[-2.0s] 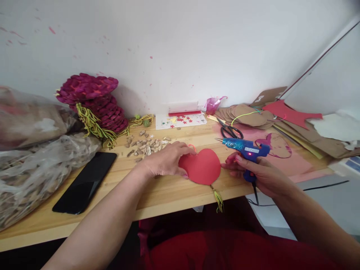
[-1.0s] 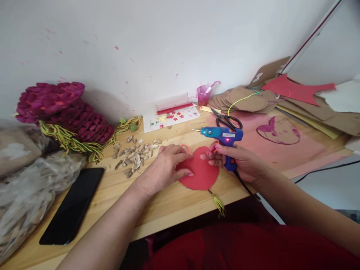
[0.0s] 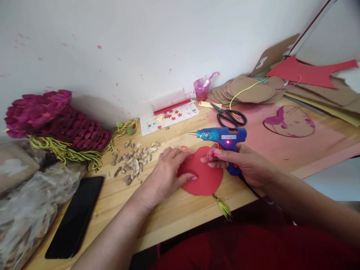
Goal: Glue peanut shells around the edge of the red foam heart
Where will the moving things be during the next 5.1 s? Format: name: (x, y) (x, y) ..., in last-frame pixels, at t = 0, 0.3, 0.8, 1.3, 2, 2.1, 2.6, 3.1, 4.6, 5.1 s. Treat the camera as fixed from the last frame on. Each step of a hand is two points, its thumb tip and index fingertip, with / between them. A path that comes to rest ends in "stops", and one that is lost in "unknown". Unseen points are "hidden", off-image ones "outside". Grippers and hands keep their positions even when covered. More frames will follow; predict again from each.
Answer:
blue hot glue gun: (224, 138) (224, 138) (224, 139) (224, 141) (227, 143) (227, 143) (234, 148) (247, 152) (242, 154) (238, 156)
peanut shell: hidden hidden hidden hidden hidden hidden hidden (135, 171) (219, 177) (220, 173)
left hand: (195, 176)/(194, 157) (195, 175)/(196, 159) (195, 174)/(193, 158) (167, 142)/(166, 151) (129, 190)/(133, 182) (132, 193)/(139, 199) (128, 195)/(137, 186) (130, 178)/(137, 164) (217, 179)/(214, 172) (219, 175)/(223, 165)
right hand: (213, 151)/(212, 153) (212, 151)/(211, 154) (212, 151)/(212, 153) (210, 150)/(212, 153) (213, 157)/(213, 155) (213, 158)/(213, 157) (217, 165)/(218, 157) (226, 170)/(227, 163) (227, 173)/(223, 169) (226, 176)/(224, 172)

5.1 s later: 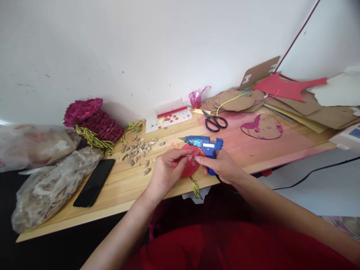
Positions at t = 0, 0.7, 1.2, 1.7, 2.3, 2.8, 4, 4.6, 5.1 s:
blue hot glue gun: (205, 146) (204, 147) (205, 147) (206, 146) (229, 132) (223, 135) (222, 128) (211, 134) (208, 141)
peanut shell: (191, 157) (194, 157) (191, 158) (193, 156) (188, 161) (172, 166) (159, 180) (154, 173) (154, 173)
left hand: (190, 158)/(194, 152) (190, 160)/(196, 153) (190, 159)/(189, 152) (193, 160)/(193, 152) (185, 159)/(183, 155) (171, 161)/(168, 162) (154, 180)/(156, 176) (144, 176)/(148, 170) (152, 173)/(156, 172)
right hand: (194, 158)/(195, 157) (194, 158)/(196, 160) (194, 157)/(195, 158) (195, 157)/(198, 160) (214, 139)/(218, 139) (207, 141)/(211, 141) (206, 134)/(211, 134) (198, 139)/(201, 142) (194, 148)/(199, 150)

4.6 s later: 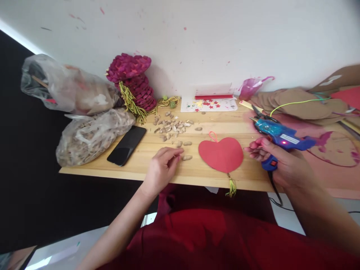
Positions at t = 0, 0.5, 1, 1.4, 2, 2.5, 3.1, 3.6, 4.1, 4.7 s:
blue hot glue gun: (282, 138) (273, 145) (273, 145) (271, 144) (271, 143) (271, 143) (271, 144) (272, 144) (272, 144) (275, 144)
peanut shell: (187, 157) (187, 157) (187, 157) (187, 157) (187, 157) (187, 157) (187, 157) (192, 149) stops
peanut shell: (179, 144) (179, 144) (179, 144) (179, 144) hidden hidden (180, 149) (180, 150) (179, 151) (178, 149)
left hand: (180, 157)/(185, 152) (188, 156)/(191, 156) (186, 157)/(189, 157) (177, 149)/(179, 150) (175, 145)/(183, 141) (176, 147)/(175, 147) (179, 148)/(180, 147) (188, 149)/(186, 152) (177, 153)/(182, 150) (171, 154)/(174, 153)
right hand: (259, 138)/(258, 143) (250, 146)/(250, 150) (249, 146)/(249, 149) (250, 147)/(250, 150) (248, 148)/(250, 149) (247, 149)/(250, 149) (248, 147)/(249, 149) (249, 147)/(249, 150) (249, 148)/(248, 150) (248, 148)/(251, 150)

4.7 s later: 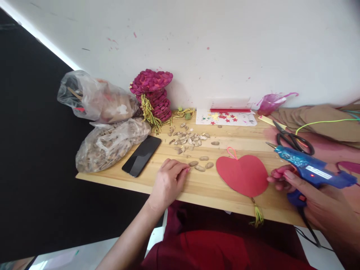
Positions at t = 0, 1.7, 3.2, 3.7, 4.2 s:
blue hot glue gun: (312, 171) (329, 167) outside (358, 177) (338, 177)
left hand: (186, 169)/(190, 168) (181, 136)/(183, 135) (269, 200)/(258, 183) (274, 214)/(252, 185) (269, 224)/(254, 190)
right hand: (278, 172)/(279, 173) (296, 171)/(296, 172) (357, 185)/(337, 178) unknown

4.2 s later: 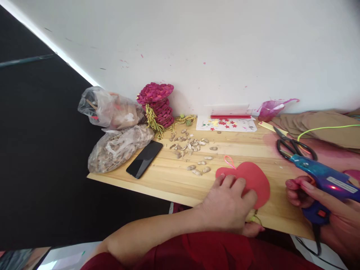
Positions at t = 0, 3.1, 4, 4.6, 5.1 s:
blue hot glue gun: (332, 182) (325, 180) (318, 184) (319, 185) (318, 182)
peanut shell: (197, 173) (199, 172) (234, 167) stops
left hand: (265, 231)/(251, 196) (195, 171)/(197, 172) (234, 167)/(231, 168) (224, 158)/(222, 162) (230, 168)/(237, 169)
right hand: (294, 183)/(301, 182) (290, 179)/(289, 175) (288, 182)/(281, 181) (287, 188)/(281, 186) (287, 179)/(281, 182)

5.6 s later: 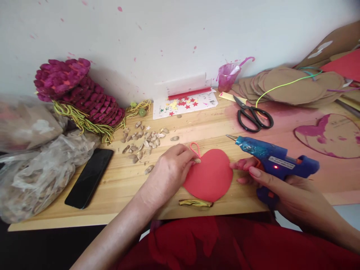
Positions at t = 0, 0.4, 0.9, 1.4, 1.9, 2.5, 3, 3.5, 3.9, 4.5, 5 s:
blue hot glue gun: (276, 160) (276, 162) (280, 165) (284, 207) (272, 207) (270, 205) (267, 200) (268, 201) (267, 201) (267, 201) (271, 215)
peanut shell: (196, 160) (197, 161) (197, 160) (199, 180) (199, 186) (199, 185) (199, 184) (198, 184) (197, 185) (197, 184) (198, 179)
left hand: (193, 160)/(198, 160) (195, 159)/(199, 160) (190, 160)/(198, 160) (200, 182)/(198, 176) (198, 188)/(195, 183) (197, 187)/(196, 182) (198, 186)/(196, 182) (198, 187)/(196, 180) (196, 187)/(194, 180) (196, 187)/(194, 179) (196, 184)/(193, 176)
right hand: (249, 163)/(244, 166) (248, 165)/(244, 167) (253, 168)/(244, 169) (260, 223)/(268, 244) (260, 226)/(248, 230) (256, 225)/(244, 230) (252, 218)/(246, 228) (256, 221)/(250, 229) (254, 218)/(250, 228) (254, 217)/(250, 229) (262, 235)/(254, 238)

